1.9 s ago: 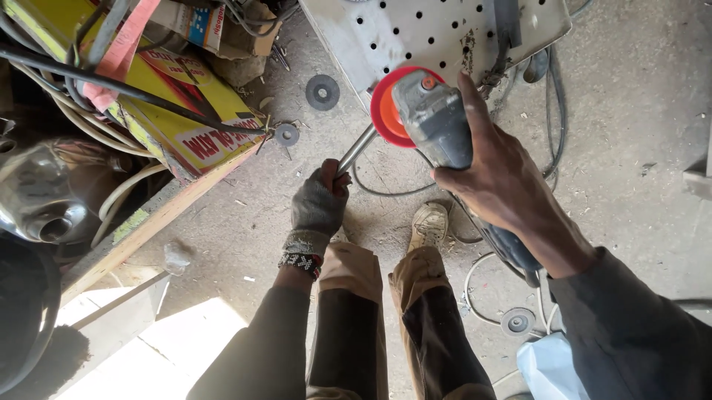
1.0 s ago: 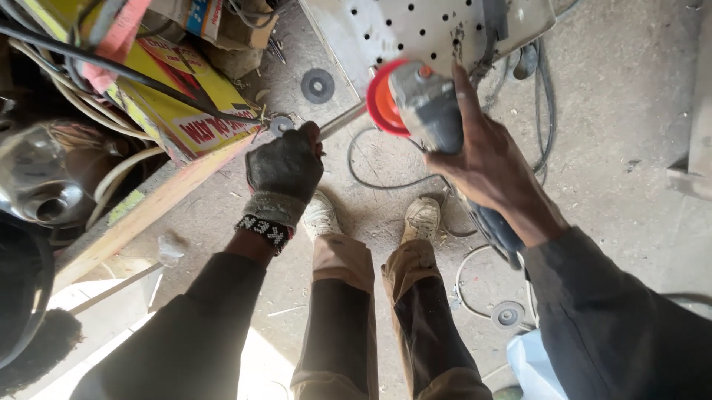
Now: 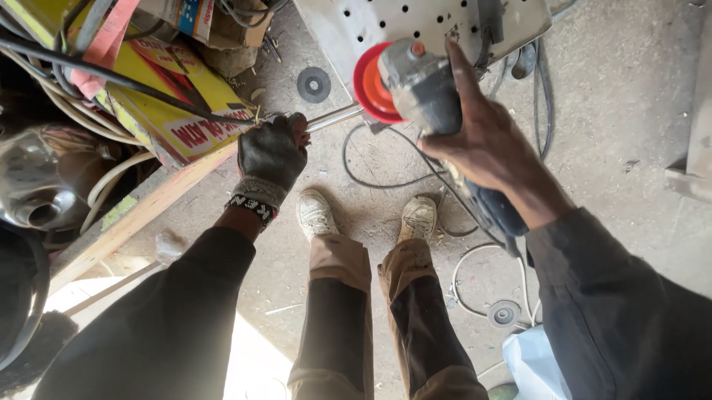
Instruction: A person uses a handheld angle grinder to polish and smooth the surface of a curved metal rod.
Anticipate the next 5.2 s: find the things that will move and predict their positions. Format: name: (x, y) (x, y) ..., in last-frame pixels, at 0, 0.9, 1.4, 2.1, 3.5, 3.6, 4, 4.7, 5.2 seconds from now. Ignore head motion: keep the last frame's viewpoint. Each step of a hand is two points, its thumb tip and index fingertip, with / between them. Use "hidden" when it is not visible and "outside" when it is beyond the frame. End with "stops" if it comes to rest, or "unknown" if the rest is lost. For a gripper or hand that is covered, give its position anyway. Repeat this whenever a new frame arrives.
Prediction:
angle grinder with red disc: (434, 109) (441, 128) (421, 145) (439, 141) (425, 82) (420, 88) (421, 90) (421, 76) (428, 75)
left hand: (300, 136)/(297, 133) (306, 138)/(308, 128) (304, 137)/(306, 124) (308, 135)/(316, 118) (322, 133)/(326, 126) (318, 139)/(323, 132) (318, 143)/(322, 133) (323, 126)/(326, 122) (321, 120)/(322, 118)
right hand: (421, 150)/(454, 43) (425, 170)/(463, 71) (395, 178)/(440, 90) (423, 176)/(457, 80) (407, 126)/(451, 29) (403, 124)/(446, 28) (403, 127)/(448, 31) (407, 115)/(448, 18) (414, 115)/(450, 13)

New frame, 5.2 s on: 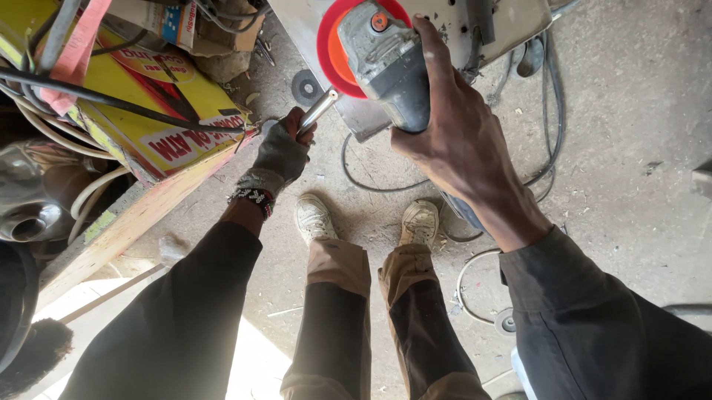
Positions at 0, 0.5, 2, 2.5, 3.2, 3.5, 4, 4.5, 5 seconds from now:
angle grinder with red disc: (403, 87) (395, 90) (390, 95) (398, 91) (398, 95) (406, 92) (429, 105) (429, 103) (412, 103)
left hand: (309, 129)/(309, 126) (296, 135)/(299, 131) (287, 128)/(292, 122) (284, 107)/(282, 113) (286, 101)/(280, 109) (286, 102)/(278, 112) (296, 107)/(292, 120) (296, 130)/(302, 126) (310, 147)/(308, 148)
right hand: (392, 129)/(420, 20) (395, 129)/(416, 20) (394, 141)/(405, 32) (404, 141)/(413, 27) (414, 146)/(407, 42) (419, 146)/(418, 43) (417, 144)/(447, 43) (412, 147)/(448, 46) (397, 146)/(439, 48)

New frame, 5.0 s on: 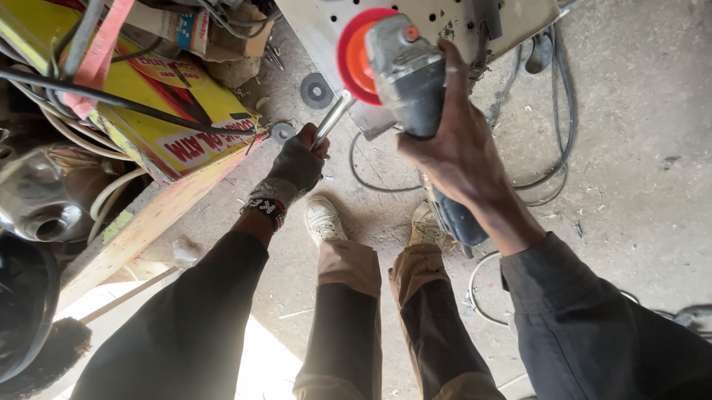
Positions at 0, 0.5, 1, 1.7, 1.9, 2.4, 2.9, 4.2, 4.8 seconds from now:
angle grinder with red disc: (418, 98) (405, 112) (422, 124) (386, 139) (388, 140) (391, 130) (431, 123) (424, 101) (426, 100)
curved shiny metal rod: (328, 122) (330, 131) (329, 111) (335, 139) (339, 139) (343, 132) (337, 102) (331, 107) (328, 100)
left hand: (320, 147)/(317, 148) (334, 159)/(335, 153) (331, 147)/(321, 143) (346, 148)/(333, 116) (349, 141)/(328, 111) (347, 140)/(327, 108) (341, 142)/(340, 124) (331, 146)/(336, 126) (332, 142)/(337, 117)
right hand: (405, 141)/(444, 42) (391, 149)/(428, 55) (406, 158)/(448, 66) (370, 176)/(415, 90) (367, 175)/(418, 88) (364, 167)/(423, 83) (404, 159)/(462, 69) (400, 143)/(447, 31) (410, 143)/(455, 28)

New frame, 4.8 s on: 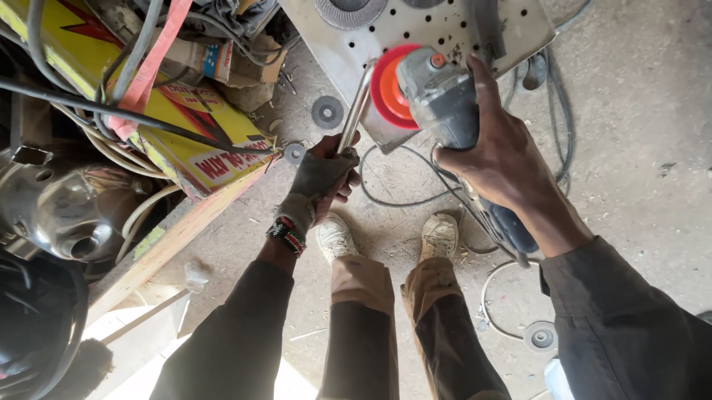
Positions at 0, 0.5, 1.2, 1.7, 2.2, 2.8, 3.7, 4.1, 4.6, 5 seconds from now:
angle grinder with red disc: (452, 116) (452, 115) (471, 149) (423, 115) (430, 111) (424, 145) (421, 131) (412, 151) (469, 180) (503, 188)
curved shiny metal rod: (353, 120) (353, 123) (353, 114) (344, 130) (346, 129) (338, 133) (341, 132) (342, 150) (356, 113) (353, 103)
left hand: (357, 159)/(361, 135) (356, 161)/(366, 139) (344, 160)/(353, 152) (328, 164)/(338, 144) (328, 161)/(336, 140) (325, 160)/(339, 140) (332, 149)/(339, 143) (359, 148)/(349, 133) (346, 140)/(333, 120) (345, 136)/(328, 109)
right hand: (437, 155)/(476, 52) (436, 156)/(472, 53) (453, 178)/(492, 94) (417, 158)/(441, 57) (418, 155)/(442, 55) (410, 181)/(436, 92) (409, 179)/(437, 85) (397, 191)/(429, 104) (442, 214)/(490, 124) (474, 212)/(528, 132)

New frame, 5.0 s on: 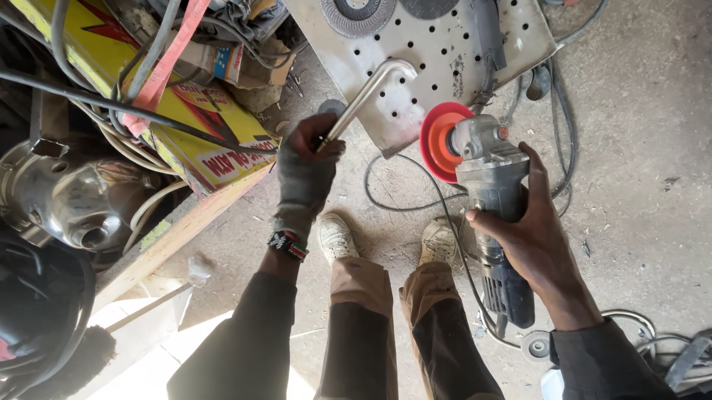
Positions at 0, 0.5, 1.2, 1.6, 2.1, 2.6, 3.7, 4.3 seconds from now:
angle grinder with red disc: (494, 194) (515, 198) (534, 193) (557, 176) (534, 135) (425, 104) (426, 92) (421, 106)
curved shiny metal rod: (354, 108) (345, 93) (392, 51) (403, 58) (395, 113) (372, 136) (369, 162) (371, 140)
left hand: (346, 139)/(330, 113) (305, 68)/(286, 35) (399, 58)/(400, 34) (395, 94)/(380, 43) (390, 128)/(388, 126) (374, 152)/(377, 140) (371, 156)/(370, 141) (374, 144)/(374, 144)
right hand: (465, 216)/(520, 141) (491, 218)/(542, 145) (509, 215)/(560, 144) (530, 202)/(583, 128) (499, 173)/(565, 75) (438, 141)/(437, 59) (431, 132)/(433, 43) (436, 144)/(433, 56)

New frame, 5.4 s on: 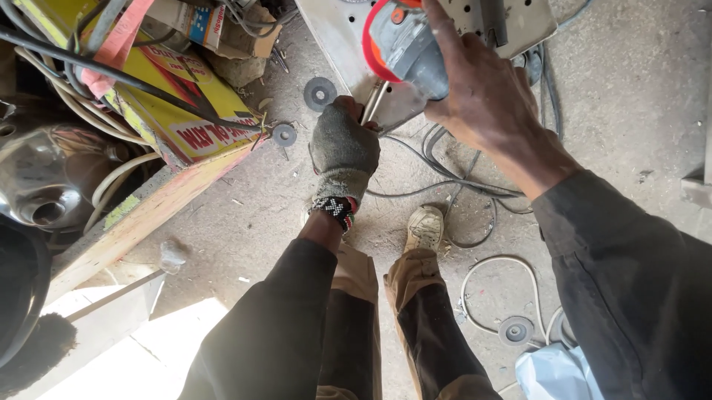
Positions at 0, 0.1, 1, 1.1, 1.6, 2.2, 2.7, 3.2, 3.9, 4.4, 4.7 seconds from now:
angle grinder with red disc: (421, 60) (407, 74) (414, 54) (406, 75) (441, 53) (408, 68) (407, 52) (409, 48) (397, 55) (440, 48) (402, 75)
curved shiny metal rod: (369, 112) (370, 115) (359, 138) (354, 142) (364, 125) (357, 134) (355, 131) (356, 130) (358, 133) (353, 121) (347, 132)
right hand: (431, 110)/outside (427, 120)/(420, 11) (422, 111)/(433, 2) (423, 118)/(422, 15) (437, 102)/outside (422, 114)/(423, 11) (421, 101)/outside (419, 97)/outside (416, 103)/(410, 4) (443, 93)/outside (421, 120)/(416, 20)

